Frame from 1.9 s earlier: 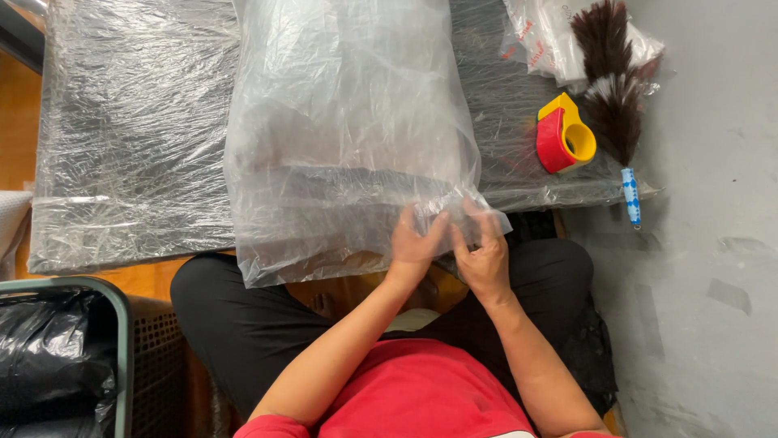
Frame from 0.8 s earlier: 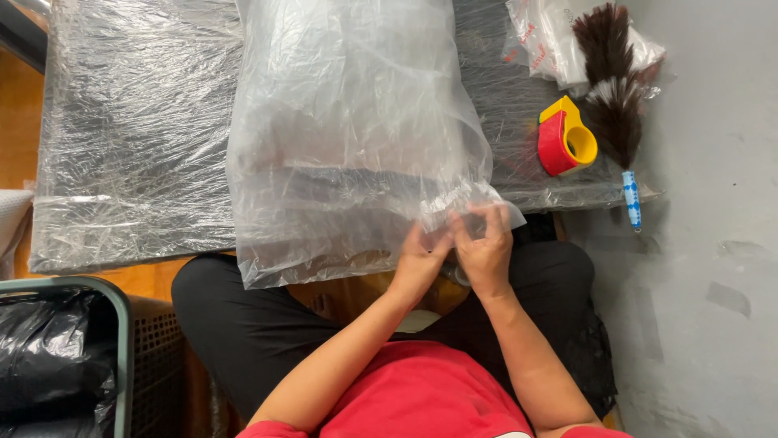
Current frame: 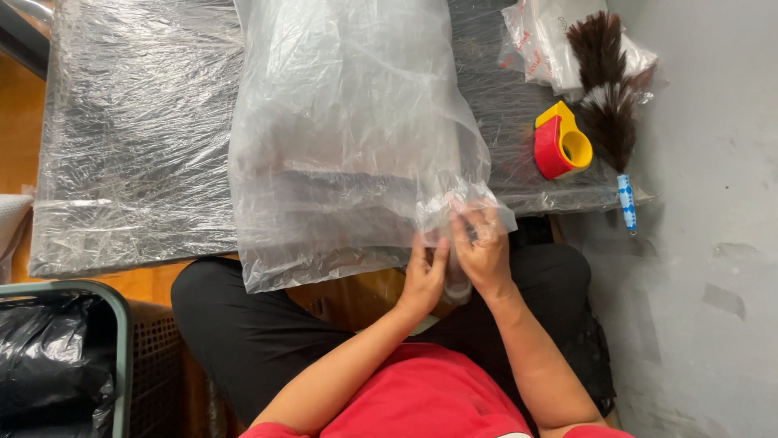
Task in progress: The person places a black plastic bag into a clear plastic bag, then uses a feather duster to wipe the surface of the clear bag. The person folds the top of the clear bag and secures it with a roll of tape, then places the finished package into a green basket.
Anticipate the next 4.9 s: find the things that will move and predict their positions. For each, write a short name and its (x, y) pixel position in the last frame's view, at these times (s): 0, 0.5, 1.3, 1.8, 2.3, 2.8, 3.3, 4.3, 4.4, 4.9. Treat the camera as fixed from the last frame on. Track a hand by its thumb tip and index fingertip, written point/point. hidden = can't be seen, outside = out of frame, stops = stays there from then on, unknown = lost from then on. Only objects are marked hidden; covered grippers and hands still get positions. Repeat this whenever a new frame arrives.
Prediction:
clear plastic bag with white pillow: (353, 128) (355, 129) (353, 128) (352, 128) (359, 120) (350, 122) (351, 124) (350, 113) (349, 111) (343, 122)
grey vacuum hose nozzle: (452, 241) (446, 243) (444, 242) (441, 239) (445, 236) (446, 234) (443, 236) (445, 225) stops
left hand: (448, 249)/(440, 230) (438, 239)/(427, 216) (426, 216)/(425, 214) (429, 215)/(435, 218) (428, 211)/(452, 227) (435, 215)/(442, 216) (428, 214)/(442, 227) (435, 262)/(424, 244) (420, 301)/(411, 283) (379, 258)/(388, 241)
right hand: (448, 214)/(456, 218) (455, 218)/(451, 214) (453, 224)/(442, 221) (451, 281)/(437, 255) (487, 189)/(462, 200) (436, 220)/(432, 218) (478, 205)/(457, 223) (422, 203)/(426, 196) (425, 204)/(426, 196) (418, 203)/(419, 195)

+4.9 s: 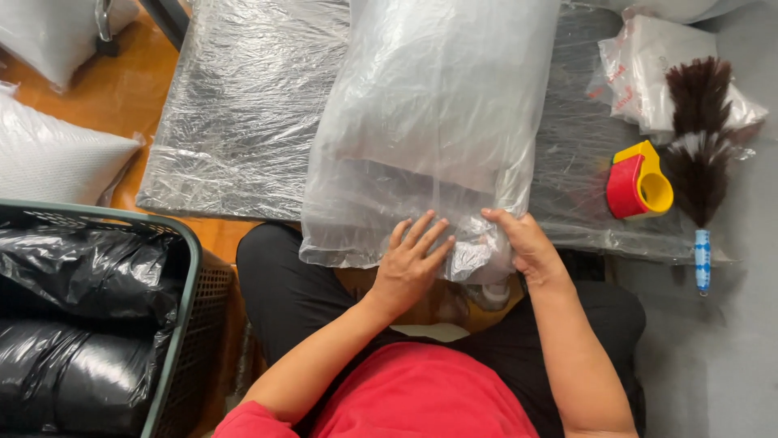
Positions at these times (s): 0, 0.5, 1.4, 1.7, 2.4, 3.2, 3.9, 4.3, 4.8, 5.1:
clear plastic bag with white pillow: (432, 119) (433, 121) (432, 123) (430, 124) (431, 129) (428, 135) (428, 122) (429, 121) (434, 116) (438, 116)
grey vacuum hose nozzle: (503, 241) (500, 239) (498, 237) (498, 238) (503, 239) (498, 241) (496, 239) (496, 236) (483, 237) (479, 235)
left hand: (440, 253)/(453, 238) (455, 273)/(454, 245) (426, 224)/(435, 239) (463, 244)/(458, 251) (456, 265)/(453, 247) (462, 266)/(460, 268) (431, 237)/(433, 239) (433, 237)/(437, 237) (453, 238)/(455, 235) (453, 248)/(459, 251)
right hand: (485, 210)/(486, 204) (478, 221)/(482, 206) (473, 219)/(479, 200) (473, 217)/(479, 202) (478, 219)/(482, 210) (476, 222)/(481, 213) (474, 225)/(478, 212) (473, 224)/(479, 210) (456, 217)/(463, 207) (453, 219)/(464, 202)

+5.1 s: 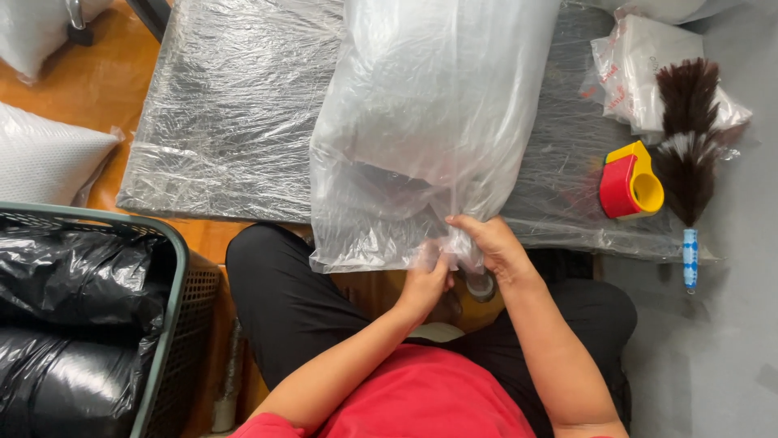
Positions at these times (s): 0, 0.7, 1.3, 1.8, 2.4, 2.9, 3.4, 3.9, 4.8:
clear plastic bag with white pillow: (432, 117) (434, 113) (435, 103) (437, 95) (434, 90) (437, 79) (448, 72) (443, 79) (442, 70)
grey vacuum hose nozzle: (473, 238) (474, 239) (468, 243) (462, 249) (454, 251) (452, 248) (453, 250) (459, 264) (453, 252)
left hand: (447, 252)/(452, 254) (389, 199)/(335, 191) (426, 212)/(413, 215) (451, 230)/(432, 215) (436, 241)/(429, 233) (431, 252)/(418, 233) (432, 252)/(412, 245) (412, 167)/(350, 164) (401, 186)/(346, 165)
right hand: (446, 222)/(457, 205) (451, 225)/(460, 208) (448, 224)/(460, 206) (442, 216)/(449, 206) (437, 219)/(444, 207) (416, 228)/(432, 204) (416, 221)/(432, 199) (420, 223)/(438, 201) (439, 217)/(436, 220)

